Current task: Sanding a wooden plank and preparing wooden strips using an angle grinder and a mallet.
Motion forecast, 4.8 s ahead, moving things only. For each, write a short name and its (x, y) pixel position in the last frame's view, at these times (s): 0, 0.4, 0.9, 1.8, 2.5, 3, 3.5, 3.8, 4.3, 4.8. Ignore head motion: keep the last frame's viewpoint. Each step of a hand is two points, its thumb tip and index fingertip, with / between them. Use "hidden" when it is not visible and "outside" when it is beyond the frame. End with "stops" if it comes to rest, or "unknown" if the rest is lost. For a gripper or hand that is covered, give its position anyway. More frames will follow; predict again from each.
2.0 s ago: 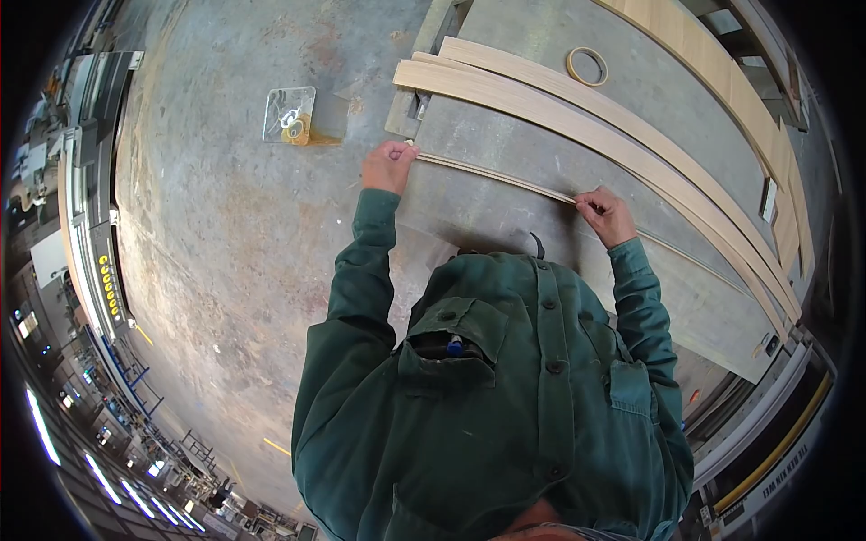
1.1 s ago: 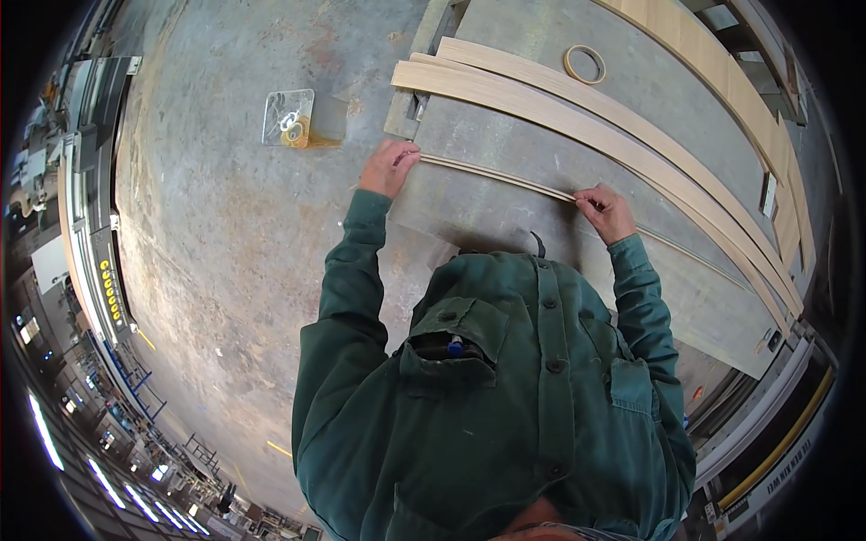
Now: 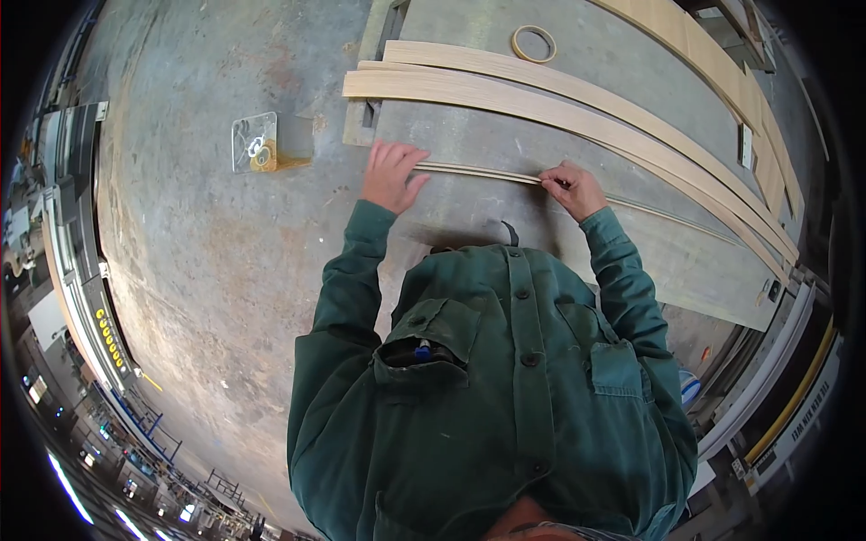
left hand: (423, 174)/(423, 154) (434, 174)/(437, 162) (436, 171)/(434, 162) (442, 168)/(438, 165) (467, 180)/(469, 169) (466, 179)/(467, 164) (461, 177)/(457, 167) (463, 177)/(462, 164) (447, 174)/(446, 163) (439, 171)/(439, 161)

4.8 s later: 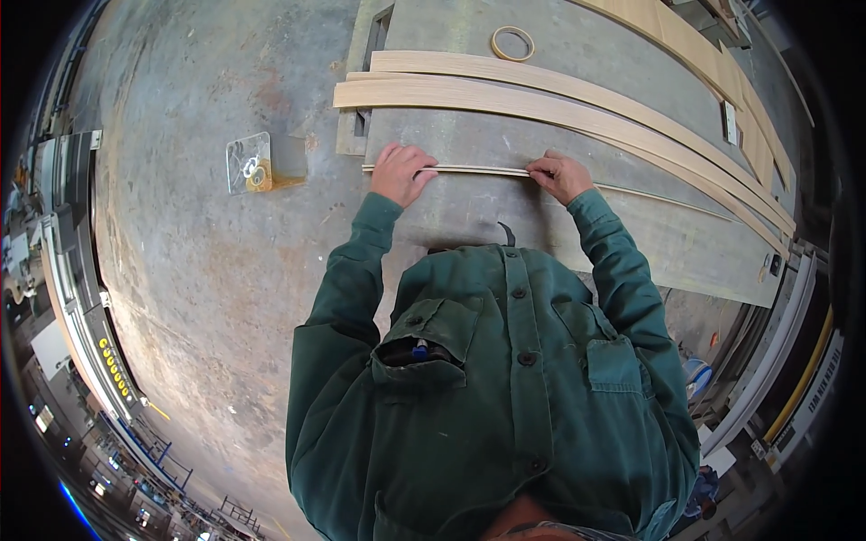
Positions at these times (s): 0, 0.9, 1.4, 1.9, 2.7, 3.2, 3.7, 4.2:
bundle of thin wooden strips: (520, 173) (521, 173) (520, 172) (521, 174) (546, 177) (592, 184) stops
left hand: (432, 174)/(431, 164) (428, 175)/(425, 165) (409, 163)/(396, 162) (379, 165)/(367, 167) (504, 170)/(502, 168) (504, 175)/(502, 167) (518, 177)/(513, 174) (516, 180)/(512, 176)
right hand: (535, 173)/(531, 171) (536, 173)/(532, 171) (537, 173)/(533, 170) (535, 176)/(532, 173) (561, 179)/(560, 176) (621, 192)/(620, 189) stops

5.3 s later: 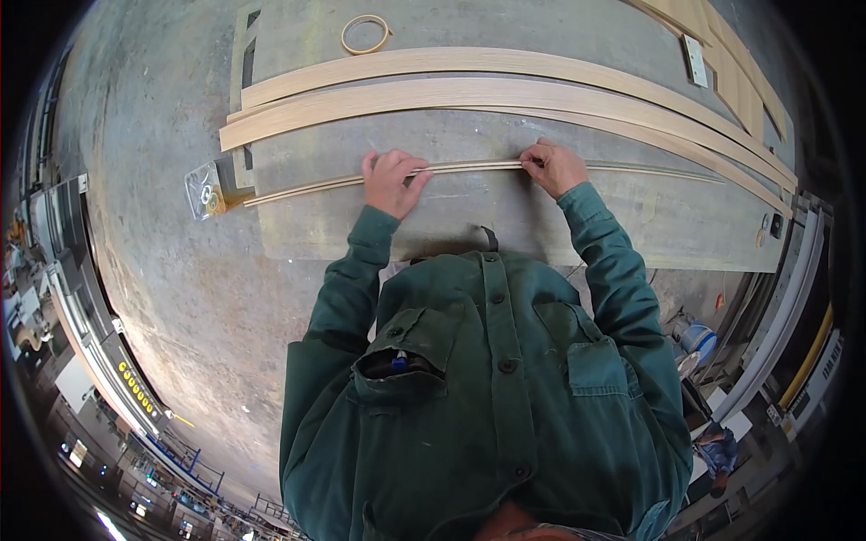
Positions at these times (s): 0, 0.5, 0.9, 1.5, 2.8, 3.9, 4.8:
bundle of thin wooden strips: (483, 165) (500, 165) (479, 164) (505, 163) (554, 166) stops
left hand: (429, 175)/(424, 167) (489, 164)/(482, 162) (404, 168)/(393, 167) (494, 166)/(491, 162) (515, 165)/(511, 163) stops
right hand: (527, 162)/(528, 161) (529, 162)/(528, 161) (528, 161)/(529, 159) (525, 162)/(525, 159) (627, 166)/(627, 164) stops

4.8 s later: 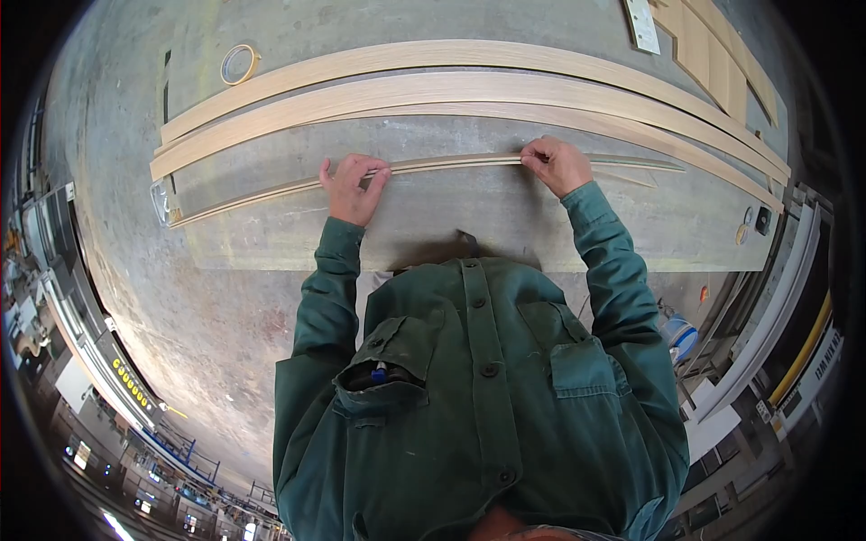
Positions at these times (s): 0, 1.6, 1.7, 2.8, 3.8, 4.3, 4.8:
bundle of thin wooden strips: (433, 164) (433, 162) (433, 162) (388, 168) (420, 161) (506, 155) (512, 157)
left hand: (387, 174)/(384, 170) (420, 165)/(412, 164) (423, 165)/(416, 164) (441, 177)/(460, 156) (500, 153)/(493, 151) (491, 164)/(487, 150) (502, 166)/(498, 153)
right hand: (528, 158)/(529, 155) (527, 156)/(529, 155) (527, 156)/(528, 155) (527, 155)/(529, 154) (532, 152)/(532, 147) (616, 158)/(615, 154) (615, 160)/(614, 157)

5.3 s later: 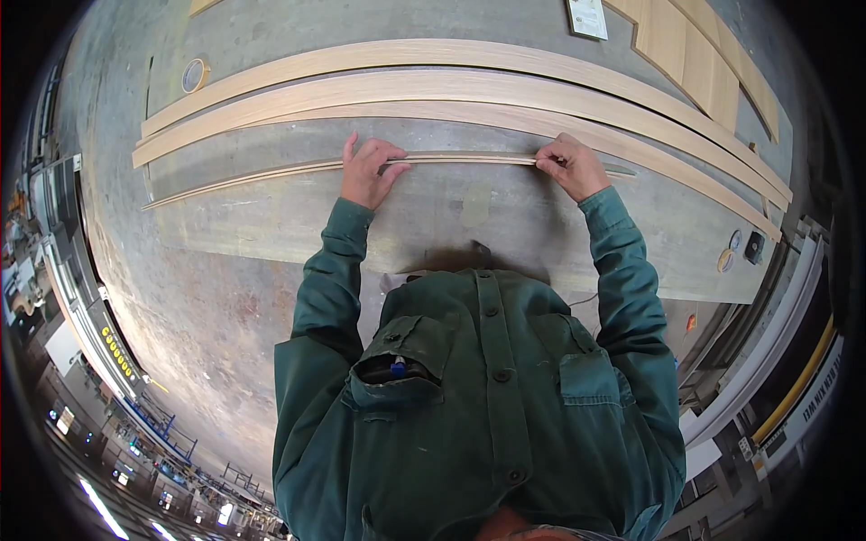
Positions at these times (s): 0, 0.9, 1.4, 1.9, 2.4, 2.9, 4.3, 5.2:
bundle of thin wooden strips: (413, 158) (414, 158) (416, 157) (365, 160) (391, 158) (420, 158) stops
left hand: (407, 166)/(402, 156) (405, 167)/(401, 156) (408, 166)/(401, 156) (438, 161)/(432, 156) (489, 160)/(484, 156) (522, 164)/(520, 156) (527, 167)/(532, 151) unknown

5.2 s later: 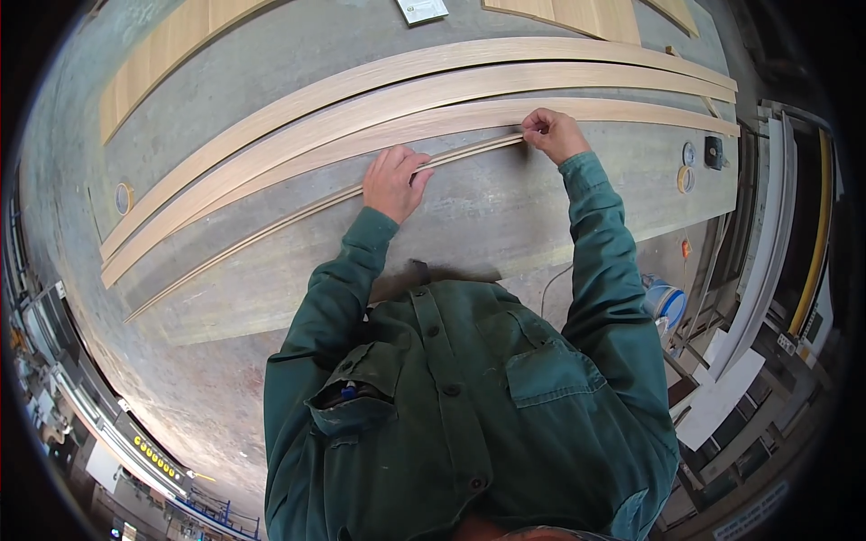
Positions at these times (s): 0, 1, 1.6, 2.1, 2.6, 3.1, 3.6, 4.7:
bundle of thin wooden strips: (325, 203) (328, 202) (327, 203) (329, 201) (333, 201) (336, 199) (333, 200) (294, 214)
right hand: (527, 134)/(527, 127) (528, 135)/(531, 124) (527, 135)/(533, 123) (527, 136)/(533, 121) (526, 137)/(534, 121) (531, 135)/(539, 121) (519, 139)/(526, 140) (506, 132)/(508, 133)

